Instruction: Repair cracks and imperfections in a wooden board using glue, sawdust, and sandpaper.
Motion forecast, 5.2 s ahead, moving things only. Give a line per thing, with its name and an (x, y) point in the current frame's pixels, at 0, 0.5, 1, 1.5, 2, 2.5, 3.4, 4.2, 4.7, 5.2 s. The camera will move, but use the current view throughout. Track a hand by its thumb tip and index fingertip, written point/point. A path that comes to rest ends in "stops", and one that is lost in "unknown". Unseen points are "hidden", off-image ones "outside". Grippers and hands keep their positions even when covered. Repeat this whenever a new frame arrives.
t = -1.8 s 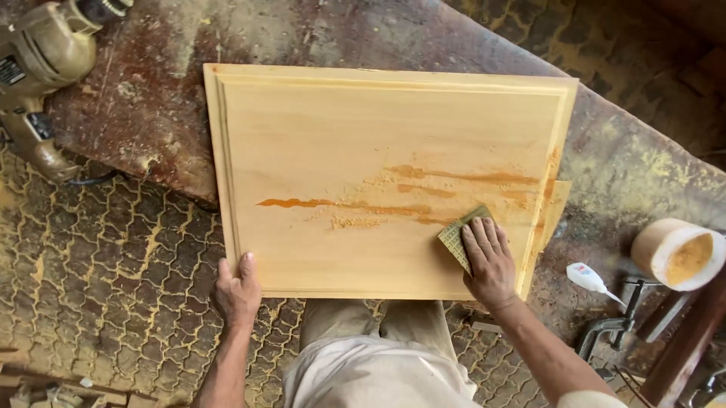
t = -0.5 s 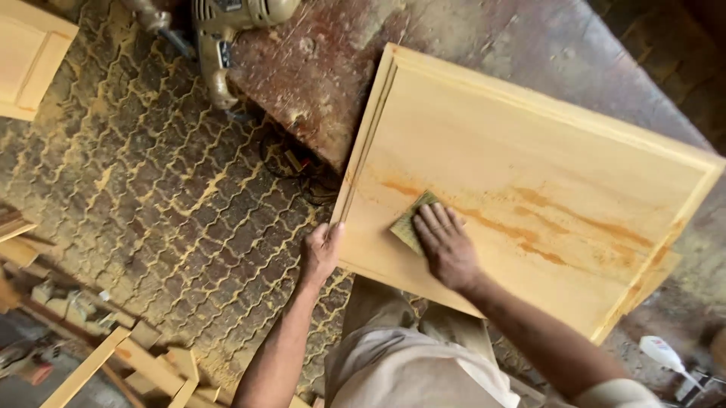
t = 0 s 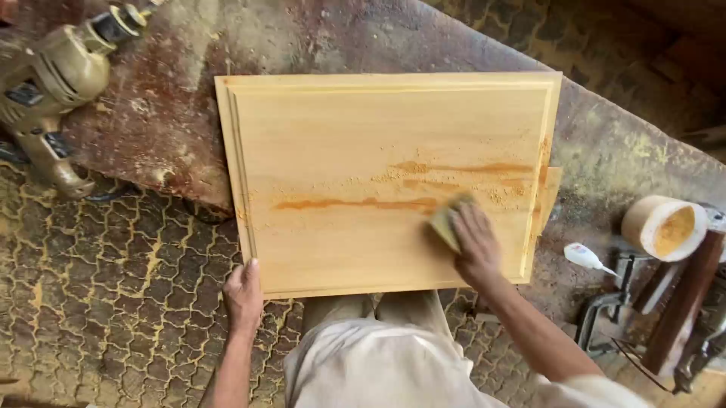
light wooden panel: (391, 185) (373, 185) (367, 176) (382, 174) (379, 179) (384, 175) (369, 182) (366, 190) (377, 192) (377, 189)
folded green sandpaper: (451, 221) (438, 245) (503, 181) (399, 177) (417, 164) (441, 215) (507, 219) (500, 210) (428, 190) (394, 174)
left hand: (250, 263)/(257, 270) (248, 262)/(255, 262) (248, 256)/(260, 261) (249, 239)/(255, 247) (250, 237)/(260, 251) (248, 241)/(260, 255) (250, 236)/(256, 249) (246, 215)/(238, 221) (255, 211)/(254, 224) (261, 211)/(253, 223)
right hand: (445, 238)/(435, 211) (439, 267)/(441, 234) (502, 214)/(509, 178) (419, 190)/(417, 162) (434, 194)/(425, 158) (438, 231)/(445, 203) (504, 236)/(513, 205) (501, 238)/(505, 198) (445, 211)/(423, 185) (410, 199)/(397, 167)

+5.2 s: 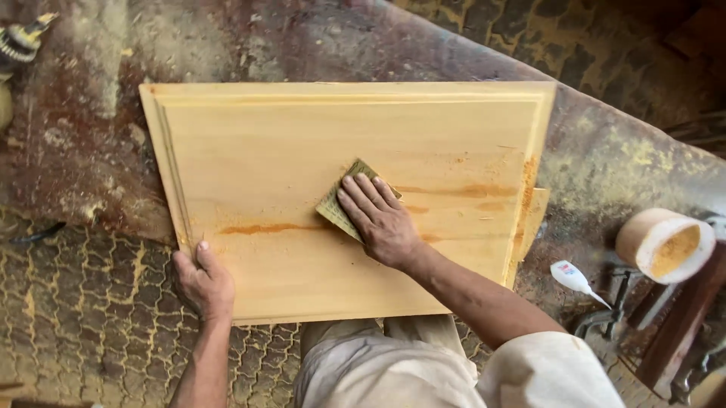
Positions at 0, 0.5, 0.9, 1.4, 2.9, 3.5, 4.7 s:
folded green sandpaper: (349, 199) (345, 201) (388, 208) (382, 200) (473, 190) (456, 295) (455, 277)
small white glue bottle: (572, 278) (572, 278) (572, 278) (572, 278) (477, 272) (478, 233) (448, 233)
left hand: (205, 245)/(201, 256) (210, 243)/(204, 253) (207, 243)/(201, 256) (207, 242)/(201, 255) (516, 291)/(509, 272) (500, 241)/(493, 240) (462, 239)/(454, 243)
right hand: (369, 227)/(351, 192) (374, 220)/(356, 189) (411, 232)/(393, 204) (395, 223)/(384, 191) (474, 229)/(474, 192) (457, 303)/(454, 269) (454, 300)/(456, 264)

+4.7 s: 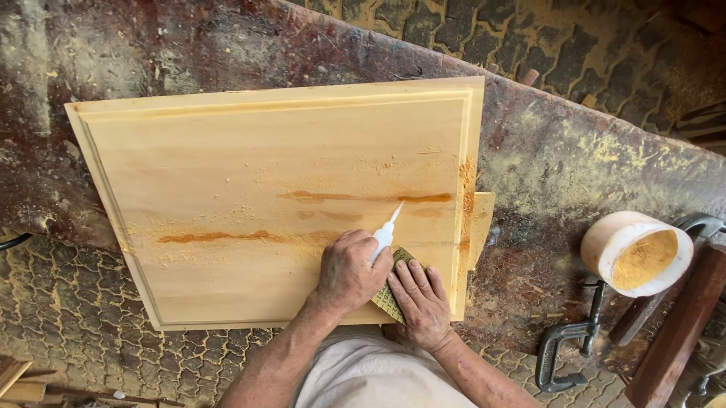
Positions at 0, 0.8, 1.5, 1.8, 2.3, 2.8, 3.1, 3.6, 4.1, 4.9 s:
folded green sandpaper: (392, 286) (390, 282) (392, 284) (392, 285) (390, 284) (392, 284) (390, 283) (398, 285) (397, 309) (393, 255)
small white glue bottle: (382, 239) (322, 239) (283, 241) (272, 242) (329, 257) (280, 255) (325, 258) (386, 247) (429, 239) (330, 287)
left hand: (384, 248)/(376, 252) (324, 250)/(316, 256) (283, 252)/(274, 261) (272, 252)/(262, 263) (328, 270)/(319, 277) (283, 265)/(272, 277) (325, 267)/(318, 272) (390, 258)/(381, 262) (432, 252)/(420, 256) (340, 298)/(330, 300)
right hand: (392, 310)/(392, 272) (396, 305)/(390, 272) (396, 300)/(390, 272) (387, 302)/(388, 271) (393, 300)/(388, 272) (395, 301)/(388, 271) (392, 302)/(389, 271) (395, 310)/(395, 272) (399, 314)/(394, 280) (407, 291)/(400, 255)

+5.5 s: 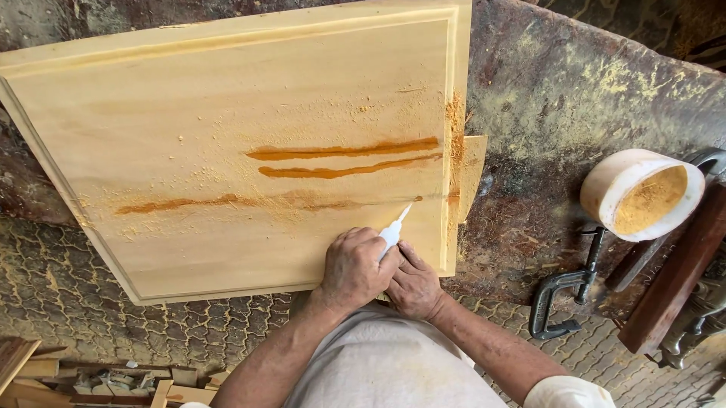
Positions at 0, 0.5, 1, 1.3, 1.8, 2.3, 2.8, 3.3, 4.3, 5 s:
folded green sandpaper: hidden hidden (364, 267) (365, 267) (403, 242) (404, 240) (403, 239) (404, 237) (367, 81) (452, 180)
small white glue bottle: (389, 236) (398, 230) (319, 248) (291, 251) (241, 266) (210, 246) (164, 252) (115, 255) (143, 330) (348, 200)
left hand: (393, 250)/(382, 254) (399, 246)/(388, 249) (323, 259)/(314, 268) (296, 263)/(288, 270) (244, 274)/(237, 286) (218, 256)/(211, 267) (169, 261)/(163, 273) (120, 265)/(119, 278) (150, 338)/(153, 335) (354, 213)/(346, 215)
right hand: (384, 288)/(376, 269) (382, 287)/(376, 271) (367, 292)/(361, 260) (373, 291)/(362, 260) (394, 263)/(389, 234) (392, 258)/(392, 230) (392, 258)/(392, 231) (394, 253)/(394, 227) (353, 127)/(334, 86) (450, 199)/(441, 165)

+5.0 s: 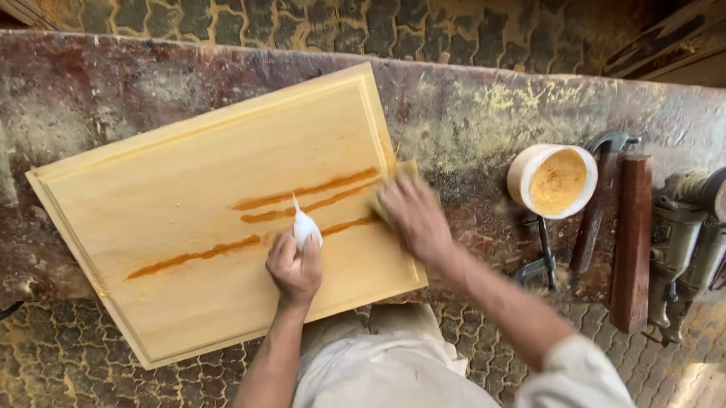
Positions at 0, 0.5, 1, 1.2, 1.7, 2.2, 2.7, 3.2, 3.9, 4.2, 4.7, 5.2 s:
folded green sandpaper: (388, 199) (391, 153) (391, 181) (398, 201) (395, 195) (471, 237) (432, 247) (434, 245) (430, 241) (431, 255) (469, 264) (469, 264)
small white glue bottle: (305, 229) (329, 172) (307, 105) (311, 107) (311, 109) (311, 109) (313, 105) (309, 108) (311, 112) (213, 198) (5, 381) (32, 344)
left hand: (311, 238)/(306, 241) (334, 180)/(329, 180) (315, 111)/(307, 106) (316, 111)/(306, 105) (317, 113)/(308, 109) (318, 112)/(309, 110) (319, 111)/(309, 106) (318, 112)/(309, 113) (318, 113)/(309, 113) (314, 116)/(303, 129) (34, 376)/(24, 366) (47, 333)/(42, 332)
right hand: (392, 215)/(375, 190) (391, 193)/(378, 161) (395, 202)/(384, 170) (402, 223)/(389, 185) (398, 223)/(384, 188) (464, 257)/(461, 242) (405, 271)/(431, 250) (421, 254)/(438, 247) (421, 242)/(434, 224) (424, 266)/(432, 256) (450, 267)/(474, 240) (410, 288)/(425, 260)

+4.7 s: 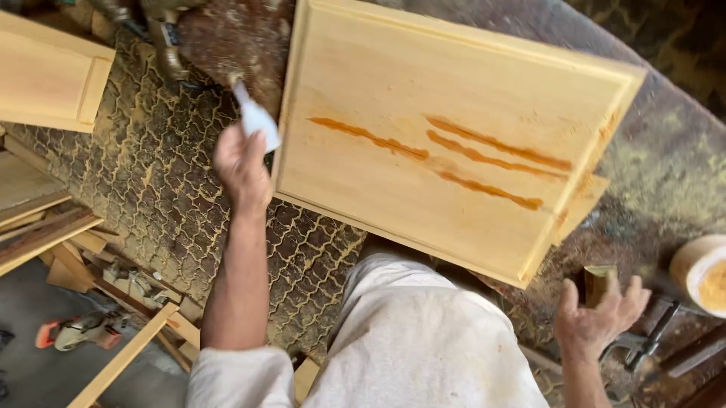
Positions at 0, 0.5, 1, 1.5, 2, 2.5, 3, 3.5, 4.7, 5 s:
light wooden panel: (442, 142) (424, 129) (430, 133) (407, 146) (402, 41) outside (441, 80) (439, 100) (438, 90) (438, 90)
small white glue bottle: (259, 124) (229, 116) (238, 78) (236, 81) (236, 81) (236, 81) hidden hidden (290, 103) (457, 150)
left hand: (265, 134)/(263, 123) (237, 116)/(234, 114) (256, 88)/(237, 77) (255, 170)/(255, 174) outside outside outside outside (302, 107)/(294, 91) (464, 152)/(465, 132)
right hand: (565, 282)/(610, 275) (514, 276)/(543, 262) (526, 271)/(540, 270) (545, 288)/(539, 296) outside (700, 93)/(683, 93) (614, 186)/(629, 177) (586, 213)/(588, 207) (718, 282)/outside (725, 270)/outside

